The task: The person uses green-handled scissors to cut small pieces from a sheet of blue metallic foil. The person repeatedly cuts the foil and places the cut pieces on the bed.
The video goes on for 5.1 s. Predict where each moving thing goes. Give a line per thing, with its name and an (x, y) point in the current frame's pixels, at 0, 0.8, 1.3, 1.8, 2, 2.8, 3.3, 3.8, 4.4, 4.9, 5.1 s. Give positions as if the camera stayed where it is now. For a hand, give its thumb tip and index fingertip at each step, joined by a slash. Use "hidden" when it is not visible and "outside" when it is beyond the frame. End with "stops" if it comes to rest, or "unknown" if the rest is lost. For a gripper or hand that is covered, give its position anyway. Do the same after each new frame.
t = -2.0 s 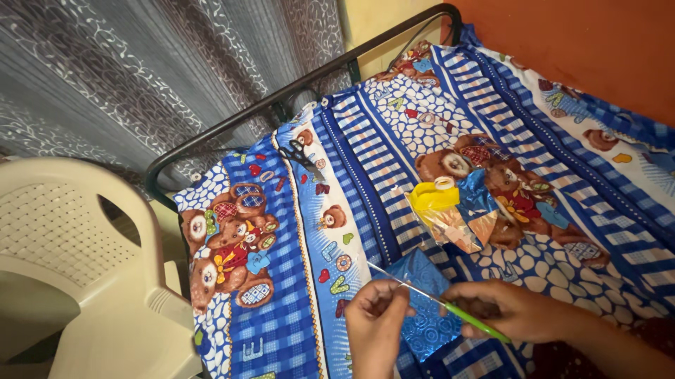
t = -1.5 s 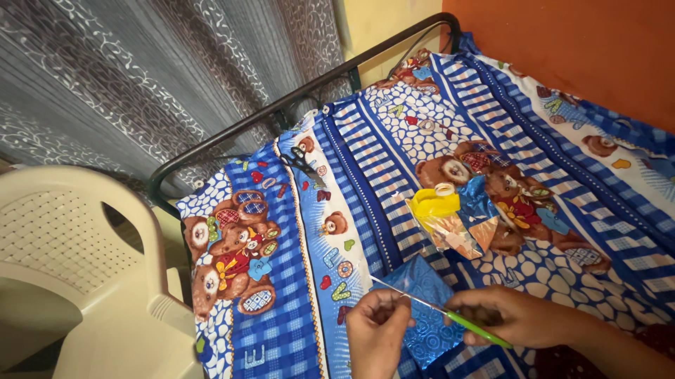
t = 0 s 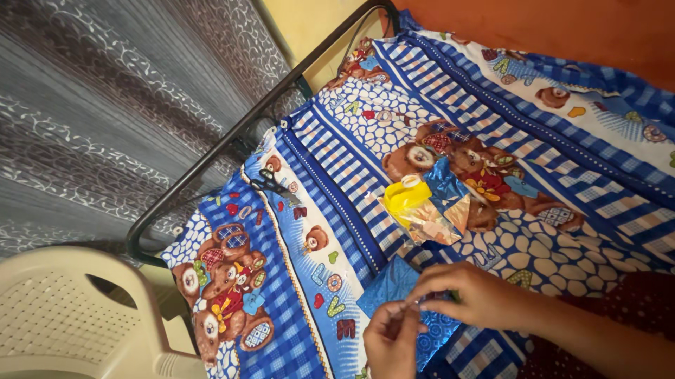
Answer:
small piece of blue and silver foil: (411, 303) (413, 302) (418, 305) (412, 302) (417, 302) (415, 298) (417, 280) (442, 191) hidden hidden hidden
left hand: (414, 308)/(414, 306) (414, 306)/(413, 305) (417, 310)/(416, 308) (407, 310)/(409, 308) (417, 308)/(418, 307) (410, 301)/(411, 302) (411, 298)/(410, 296) (411, 296)/(408, 293) stops
right hand: (424, 313)/(408, 304) (424, 307)/(412, 300) (423, 302)/(417, 301) (426, 303)/(419, 298) (422, 301)/(419, 300) (425, 301)/(420, 299) (429, 283)/(424, 278) (447, 193)/(449, 188) (435, 220)/(431, 210) (432, 225)/(427, 216) (436, 222)/(428, 216)

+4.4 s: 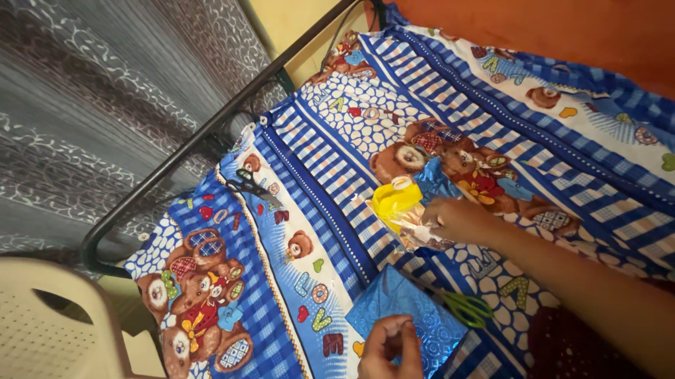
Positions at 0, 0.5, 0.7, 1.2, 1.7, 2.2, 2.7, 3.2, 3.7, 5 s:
small piece of blue and silver foil: hidden hidden hidden hidden hidden (435, 242) (476, 339) (449, 331) stops
left hand: (408, 324)/(406, 317) (407, 325)/(404, 317) (406, 325)/(404, 319) (406, 327)/(404, 320) (407, 330)/(405, 321) (395, 327)/(386, 312) (452, 348)/(447, 332) (440, 338)/(439, 329) (435, 335)/(433, 328) (438, 334)/(428, 320)
right hand: (433, 233)/(428, 222) (430, 239)/(424, 229) (434, 236)/(425, 229) (431, 232)/(428, 229) (430, 232)/(427, 229) (445, 242)/(440, 239) (486, 339)/(476, 334) (465, 342)/(456, 334) (460, 352)/(442, 327) (456, 346)/(448, 331)

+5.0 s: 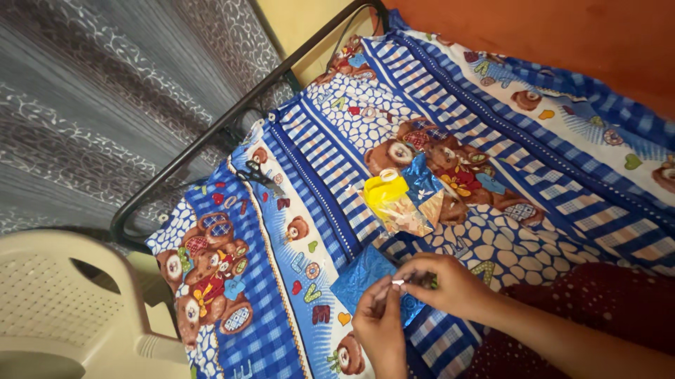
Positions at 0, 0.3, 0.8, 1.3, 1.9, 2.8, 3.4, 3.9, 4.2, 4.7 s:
small piece of blue and silver foil: (398, 282) (396, 279) (400, 279) (400, 278) (401, 286) (393, 279) (398, 275) (401, 277) (383, 272) (374, 271)
left hand: (394, 288)/(388, 278) (393, 284)/(392, 278) (398, 286)/(403, 285) (399, 286)/(399, 282) (394, 290)/(398, 287) (384, 287)/(386, 283) (384, 285)/(387, 278) (399, 285)/(400, 283) (381, 282)/(383, 279) (373, 280)/(376, 278)
right hand: (402, 292)/(397, 281) (405, 286)/(399, 281) (407, 278)/(405, 279) (407, 279)/(405, 280) (407, 286)/(405, 286) (405, 281)/(397, 272) (405, 272)/(400, 271) (407, 272)/(400, 271) (436, 273)/(430, 263) (445, 286)/(436, 271)

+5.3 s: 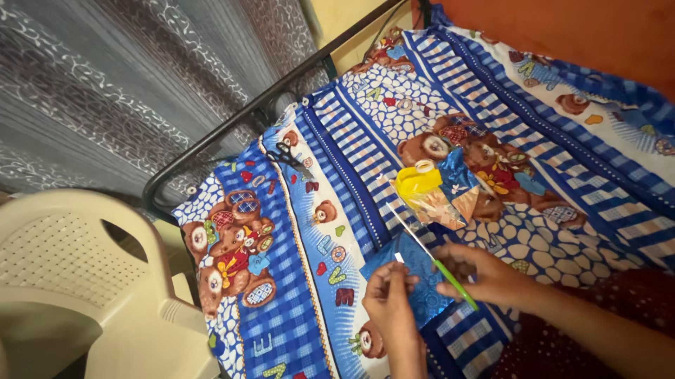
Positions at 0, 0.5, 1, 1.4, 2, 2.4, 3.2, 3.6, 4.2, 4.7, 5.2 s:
green-handled scissors: (435, 261) (414, 288) (411, 289) (414, 288) (415, 286) (409, 289) (411, 290) (419, 290) (431, 282) (433, 280) (437, 280)
right hand: (437, 293)/(431, 271) (439, 317)/(434, 299) (436, 310)/(431, 300) (435, 309)/(430, 301) (434, 308)/(428, 296) (433, 307)/(430, 297) (433, 309)/(429, 298) (434, 309)/(433, 303) (433, 310)/(429, 302) (432, 307)/(428, 303) (434, 304)/(429, 303)

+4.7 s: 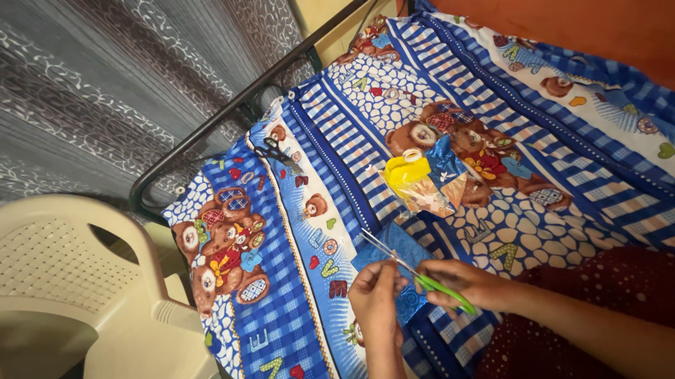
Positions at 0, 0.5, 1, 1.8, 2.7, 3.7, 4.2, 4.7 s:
right hand: (425, 297)/(420, 293) (426, 293)/(422, 293) (425, 294)/(423, 295) (427, 293)/(421, 294) (422, 298)/(419, 296) (424, 296)/(418, 294) (419, 311)/(419, 292) (417, 316)/(415, 297)

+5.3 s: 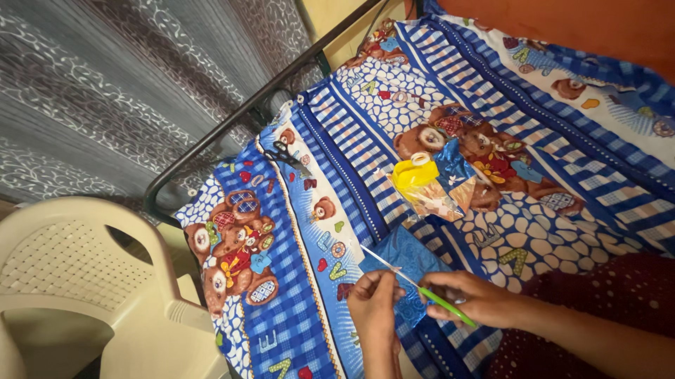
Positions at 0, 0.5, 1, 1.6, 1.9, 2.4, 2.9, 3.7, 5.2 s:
green-handled scissors: (419, 287) (419, 283) (421, 283) (420, 286) (422, 284) (422, 281) (422, 279) (420, 273) (466, 197)
small piece of blue and silver foil: (395, 270) (397, 267) (397, 265) (397, 267) (397, 264) (398, 262) (398, 260) (401, 262) (409, 264)
left hand: (390, 274)/(393, 276) (391, 272)/(392, 271) (392, 272)/(395, 272) (391, 273)/(394, 272) (392, 268)/(395, 269) (394, 267)/(395, 268) (388, 266)/(389, 265) (401, 266)/(400, 266) (402, 266)/(404, 268)
right hand: (424, 311)/(425, 305) (427, 306)/(427, 304) (428, 304)/(424, 298) (428, 308)/(430, 306) (427, 305)/(424, 300) (431, 306)/(427, 297) (429, 303)/(430, 299) (428, 297)/(419, 287) (472, 196)/(470, 212)

